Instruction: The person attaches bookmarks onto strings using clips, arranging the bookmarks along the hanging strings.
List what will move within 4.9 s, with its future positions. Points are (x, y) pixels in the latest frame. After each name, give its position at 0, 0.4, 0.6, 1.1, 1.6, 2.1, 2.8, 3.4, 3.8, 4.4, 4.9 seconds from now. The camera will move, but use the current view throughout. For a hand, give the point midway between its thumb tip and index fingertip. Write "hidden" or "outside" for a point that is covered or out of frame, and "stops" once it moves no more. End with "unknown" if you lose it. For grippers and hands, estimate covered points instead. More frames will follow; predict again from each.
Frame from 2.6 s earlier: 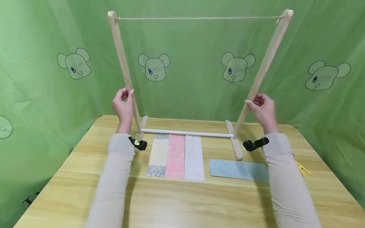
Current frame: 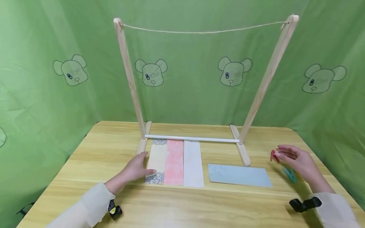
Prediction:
cream bookmark with patterned ends: (157, 161) (157, 161) (158, 161) (157, 161) (157, 160) (155, 161) (151, 162) (151, 163) (148, 166) (153, 146) (157, 120)
yellow clothespin: (302, 173) (302, 173) (302, 173) (302, 173) (302, 173) (302, 173) (302, 174) (302, 173) (303, 163) (270, 136) (241, 114)
left hand: (161, 160) (162, 163) (163, 165) (162, 164) (163, 162) (160, 169) (155, 168) (153, 166) (149, 170) (151, 153) (157, 131)
right hand: (285, 149) (292, 153) (298, 156) (311, 168) (311, 174) (310, 177) (312, 178) (313, 176) (313, 165) (284, 136) (255, 109)

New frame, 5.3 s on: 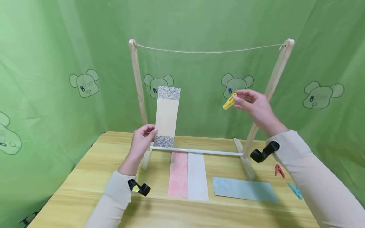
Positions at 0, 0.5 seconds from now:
cream bookmark with patterned ends: (167, 118) (165, 104)
yellow clothespin: (230, 101) (211, 72)
left hand: (166, 128) (165, 116)
right hand: (242, 97) (221, 67)

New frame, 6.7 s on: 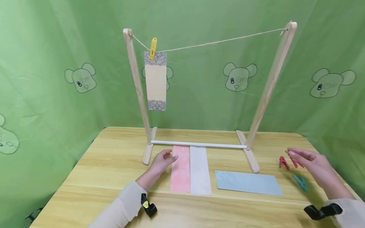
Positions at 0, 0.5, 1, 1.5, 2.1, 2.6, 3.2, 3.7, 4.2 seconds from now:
pink bookmark: (181, 168) (181, 168) (181, 168) (177, 168) (174, 168) (172, 169) (171, 171) (170, 167) (175, 157)
blue clothespin: (301, 182) (301, 182) (301, 182) (299, 180) (298, 177) (297, 175) (283, 164) (262, 151) (247, 138)
left hand: (183, 153) (184, 156) (183, 156) (185, 165) (183, 163) (180, 160) (178, 162) (175, 158) (178, 149)

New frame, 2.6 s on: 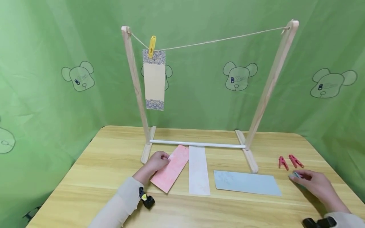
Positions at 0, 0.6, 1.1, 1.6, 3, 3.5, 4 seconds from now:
pink bookmark: (171, 168) (170, 171) (169, 167) (174, 156) (183, 121) (179, 109) (178, 101)
blue clothespin: (297, 176) (282, 164) (262, 152) (246, 139) (212, 87) (195, 63) (185, 45)
left hand: (179, 159) (177, 161) (173, 157) (177, 149) (183, 119) (180, 108) (178, 100)
right hand: (300, 172) (285, 157) (266, 144) (252, 130) (220, 82) (204, 58) (194, 40)

